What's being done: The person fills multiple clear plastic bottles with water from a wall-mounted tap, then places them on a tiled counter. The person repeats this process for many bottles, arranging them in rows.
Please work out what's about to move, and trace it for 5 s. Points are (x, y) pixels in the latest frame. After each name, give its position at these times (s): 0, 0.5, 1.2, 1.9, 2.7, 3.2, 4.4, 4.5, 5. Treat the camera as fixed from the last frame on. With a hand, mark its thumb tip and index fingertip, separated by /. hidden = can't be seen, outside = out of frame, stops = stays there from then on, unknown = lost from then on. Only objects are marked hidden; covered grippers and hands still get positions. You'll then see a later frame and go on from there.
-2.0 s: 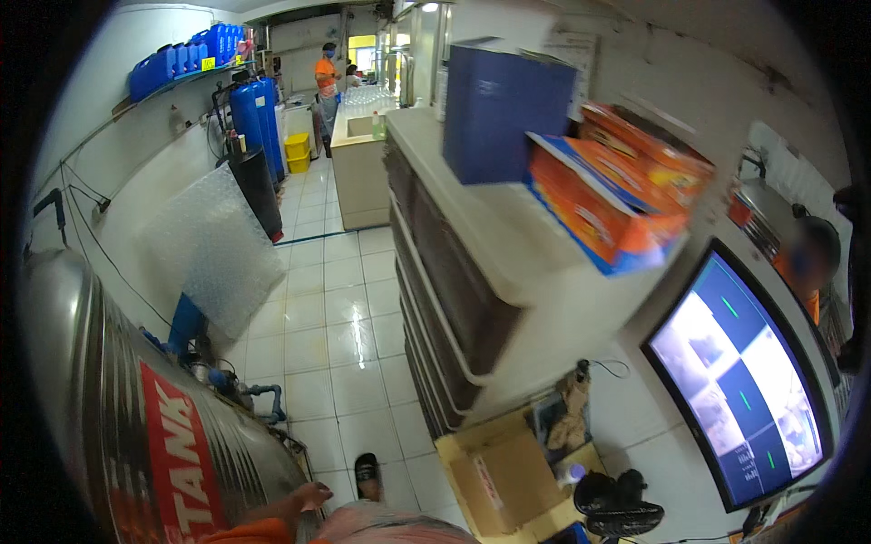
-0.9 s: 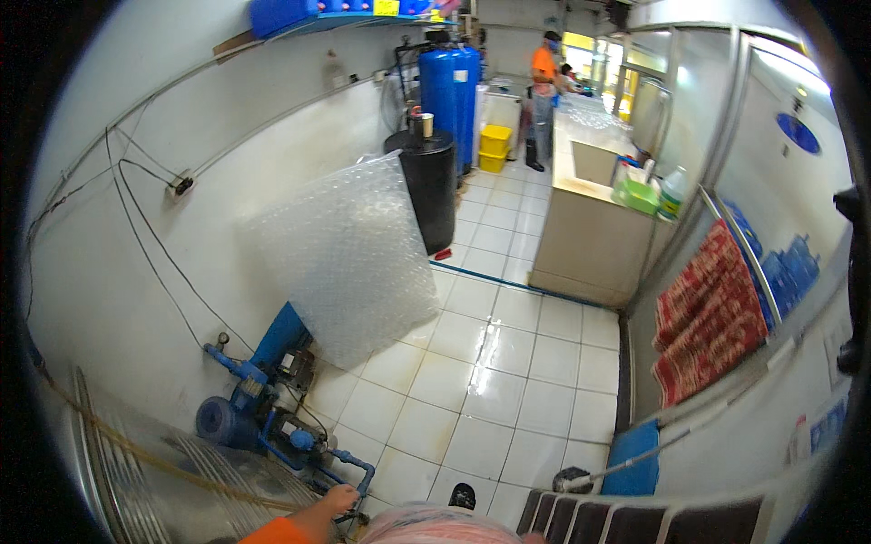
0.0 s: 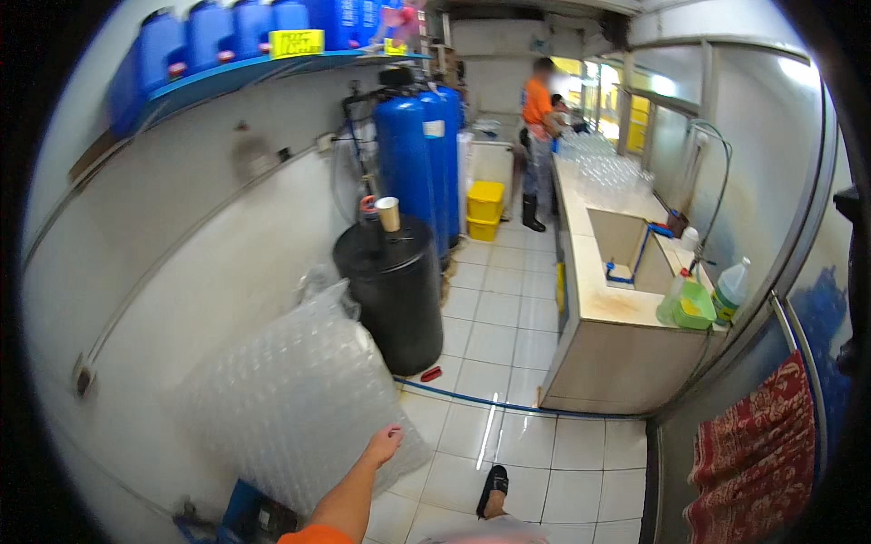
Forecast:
clear plastic bottle: hidden hidden hidden hidden hidden (598, 138) (618, 122) stops
left hand: (400, 432)/(402, 432) (414, 441)/(409, 450) (475, 254)/(475, 258) (483, 242)/(480, 247) (574, 172)/(581, 169) (596, 133)/(602, 131) (620, 120)/(625, 119) stops
right hand: (574, 543)/(575, 543) (558, 355)/(555, 362) (573, 264)/(573, 268) (600, 162)/(602, 163) (656, 171)/(658, 173) (650, 203)/(656, 207) (649, 193)/(654, 195) (652, 184)/(656, 186) (627, 161)/(632, 162)

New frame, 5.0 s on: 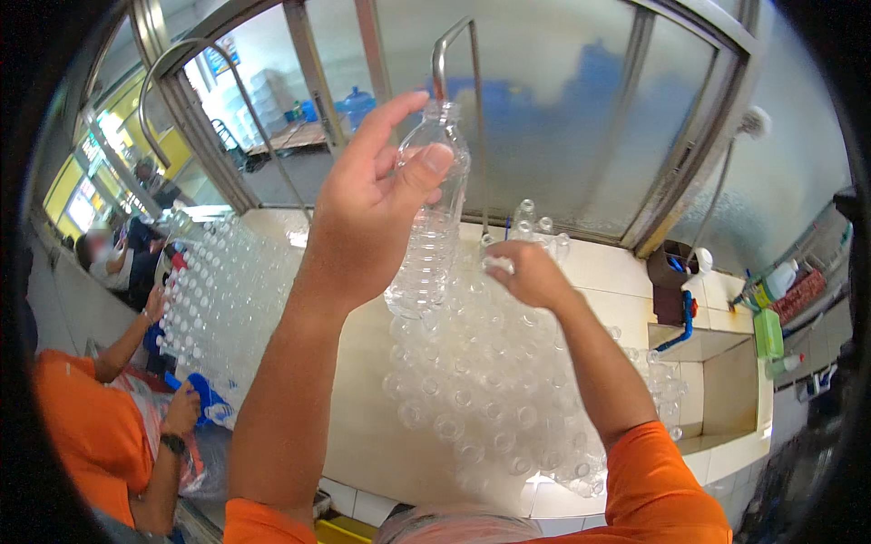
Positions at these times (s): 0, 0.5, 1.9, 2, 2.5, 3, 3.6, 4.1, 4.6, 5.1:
clear plastic bottle: (429, 214) (428, 211) (425, 210) (426, 212) (425, 212) (369, 248) (325, 298) hidden hidden hidden
clear plastic bottle: hidden hidden (539, 238) (539, 235) (511, 211) (460, 210) (441, 188) (444, 161) (444, 131) (443, 135)
left hand: (443, 147)/(420, 101) (460, 165)/(454, 120) (456, 158)/(447, 111) (456, 159)/(449, 112) (460, 169)/(452, 120) (373, 234)/(353, 197) (330, 283)/(312, 256) (447, 177)/(420, 91) (462, 123)/(399, 58) (478, 121)/(406, 63)
right hand: (490, 272)/(491, 253) (493, 281)/(498, 264) (557, 203)/(575, 160) (545, 194)/(566, 151) (503, 169)/(525, 129) (459, 164)/(479, 116) (446, 137)/(472, 90) (475, 96)/(498, 61) (504, 225)/(504, 220) (500, 220)/(501, 216)

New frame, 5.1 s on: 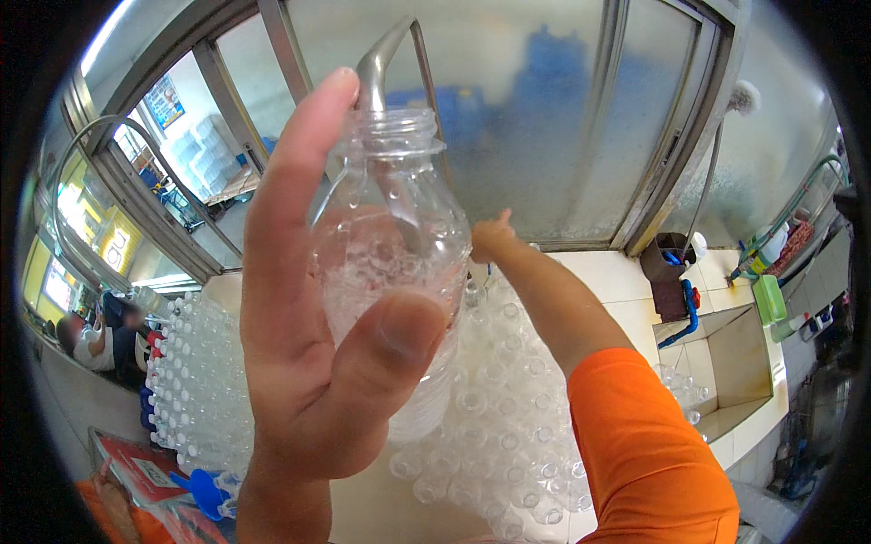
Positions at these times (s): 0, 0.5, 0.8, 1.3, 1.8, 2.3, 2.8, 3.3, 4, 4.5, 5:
clear plastic bottle: (395, 272) (405, 302) (359, 363) hidden hidden hidden hidden hidden hidden hidden hidden
clear plastic bottle: hidden (536, 210) (437, 329) (428, 329) (395, 313) (402, 302) (372, 353) (307, 395) hidden hidden hidden
clear plastic bottle: hidden hidden hidden hidden hidden hidden (469, 339) (417, 337) (395, 336) (402, 303) (327, 374)
clear plastic bottle: hidden hidden hidden hidden hidden hidden hidden hidden hidden (499, 368) (446, 314)
left hand: (479, 323)/(313, 112) (448, 306)/(357, 161) (366, 359)/(335, 303) (323, 384)/(298, 356) (323, 320)/(293, 234) (430, 265)/(377, 102) (393, 350)/(344, 274) (325, 396)/(302, 380) (443, 302)/(360, 148) (451, 280)/(377, 142) (328, 374)/(298, 345)
right hand: (478, 249)/(477, 243) (549, 183)/(538, 146) (430, 282)/(436, 203) (427, 243)/(453, 149) (342, 188)/(434, 83) (456, 375)/(453, 355) (439, 267)/(451, 188) (410, 235)/(442, 139) (380, 180)/(444, 80) (490, 369)/(482, 336) (409, 233)/(436, 158)

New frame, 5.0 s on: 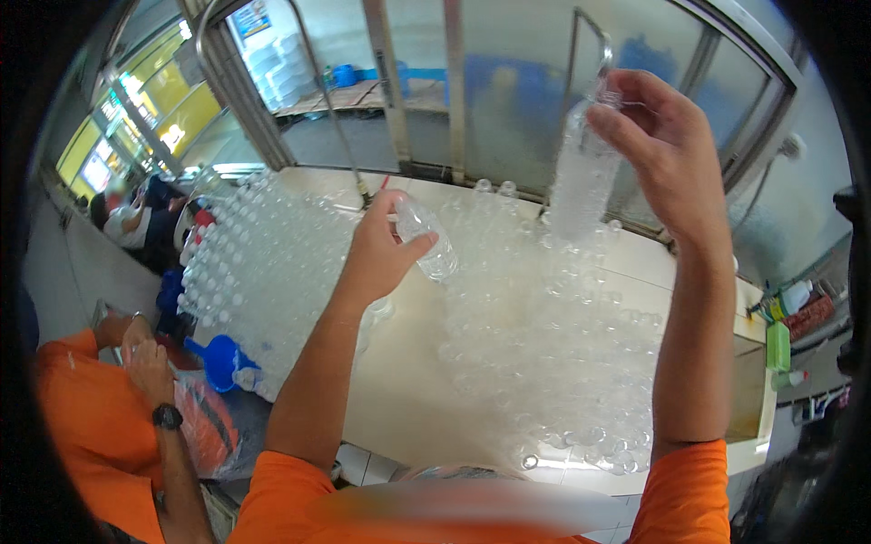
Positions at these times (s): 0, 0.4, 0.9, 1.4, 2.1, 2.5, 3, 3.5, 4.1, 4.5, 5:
clear plastic bottle: (425, 239) (385, 286) hidden hidden hidden hidden hidden hidden hidden hidden hidden
clear plastic bottle: (585, 170) (574, 167) (579, 143) (574, 148) (405, 274) (403, 290) hidden hidden hidden hidden hidden
clear plastic bottle: hidden hidden hidden (565, 243) (574, 181) (575, 174) (565, 138) (570, 138) (405, 246) hidden hidden
clear plastic bottle: hidden hidden hidden hidden hidden hidden hidden (586, 211) (569, 170) (572, 157) (579, 145)
left hand: (428, 238)/(406, 209) (392, 286)/(378, 258) (615, 134)/(573, 49) (603, 137)/(575, 57) (411, 282)/(396, 249) (403, 301)/(390, 270) (599, 127)/(574, 51) (590, 169)/(567, 86) (413, 250)/(408, 220) (452, 192)/(435, 156) (616, 133)/(577, 49)
right hand: (594, 108)/(600, 88) (587, 109)/(593, 89) (597, 173)/(592, 166) (579, 224)/(583, 191) (592, 113)/(603, 84) (589, 112)/(605, 79) (527, 198)/(543, 178) (570, 209)/(595, 184) (582, 131)/(601, 107) (586, 117)/(603, 98) (652, 124)/(662, 65)

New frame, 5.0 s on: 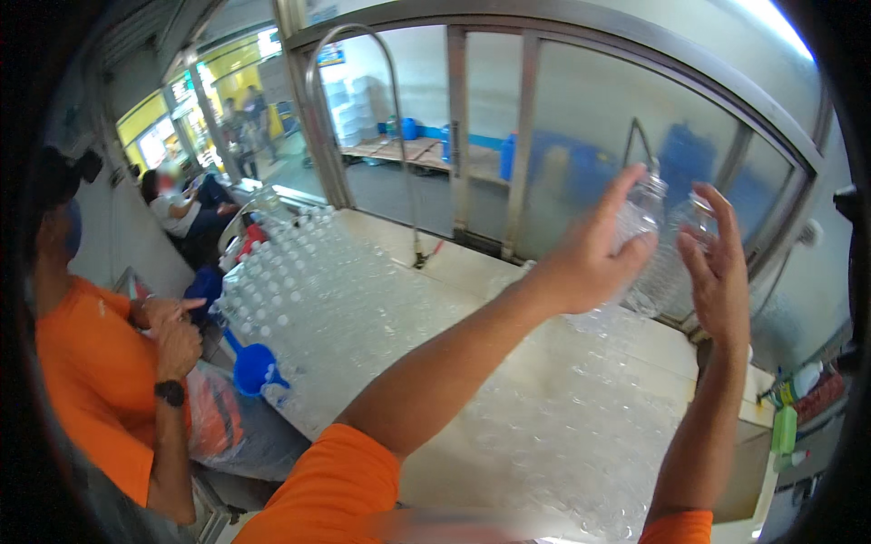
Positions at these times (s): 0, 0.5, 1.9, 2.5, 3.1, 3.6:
clear plastic bottle: (676, 258) (656, 265) (612, 250) (610, 251) (425, 239) (411, 282)
clear plastic bottle: hidden hidden hidden (593, 307) (600, 262) (614, 261)
left hand: (653, 242)/(633, 166) (625, 265)/(617, 198) (635, 241)/(630, 175) (618, 267)/(619, 200) (432, 239)/(421, 211) (411, 283)/(414, 261)
right hand: (681, 233)/(697, 181) (648, 272)/(671, 211) (549, 304)/(564, 275) (596, 295)/(612, 278) (628, 231)/(651, 221) (630, 229)/(659, 213)

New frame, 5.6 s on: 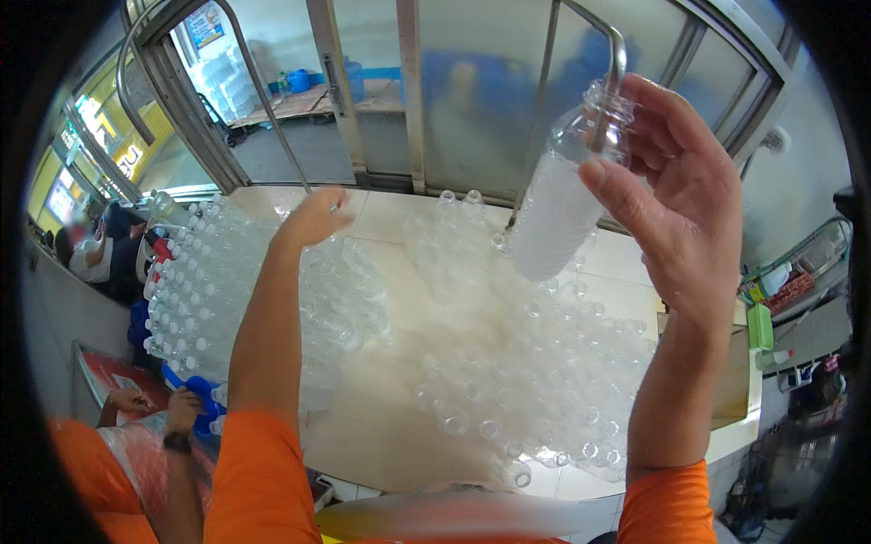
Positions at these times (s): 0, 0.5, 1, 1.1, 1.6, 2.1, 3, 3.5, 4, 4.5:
clear plastic bottle: (568, 188) (580, 158) (544, 183) (496, 205) (383, 293) hidden hidden hidden hidden hidden
clear plastic bottle: hidden hidden (573, 184) (579, 195) (558, 203) (566, 169) (515, 204) (358, 338) hidden hidden
clear plastic bottle: hidden hidden hidden hidden hidden hidden (595, 210) (561, 207) (555, 196) (561, 166)
left hand: (355, 213)/(348, 191) (591, 145)/(577, 41) (544, 211)/(536, 105) (508, 220)/(492, 135) (394, 290)/(388, 256) (561, 191)/(520, 106) (533, 221)/(510, 128) (360, 355)/(354, 321) (554, 200)/(529, 89) (624, 139)/(578, 39)
right hand: (571, 170)/(609, 76) (441, 254)/(448, 210) (561, 215)/(579, 176) (560, 211)/(585, 162) (552, 169)/(589, 144) (577, 86)/(599, 83) (585, 224)/(599, 137) (573, 185)/(593, 104) (600, 148)/(610, 90) (443, 357)/(433, 334)

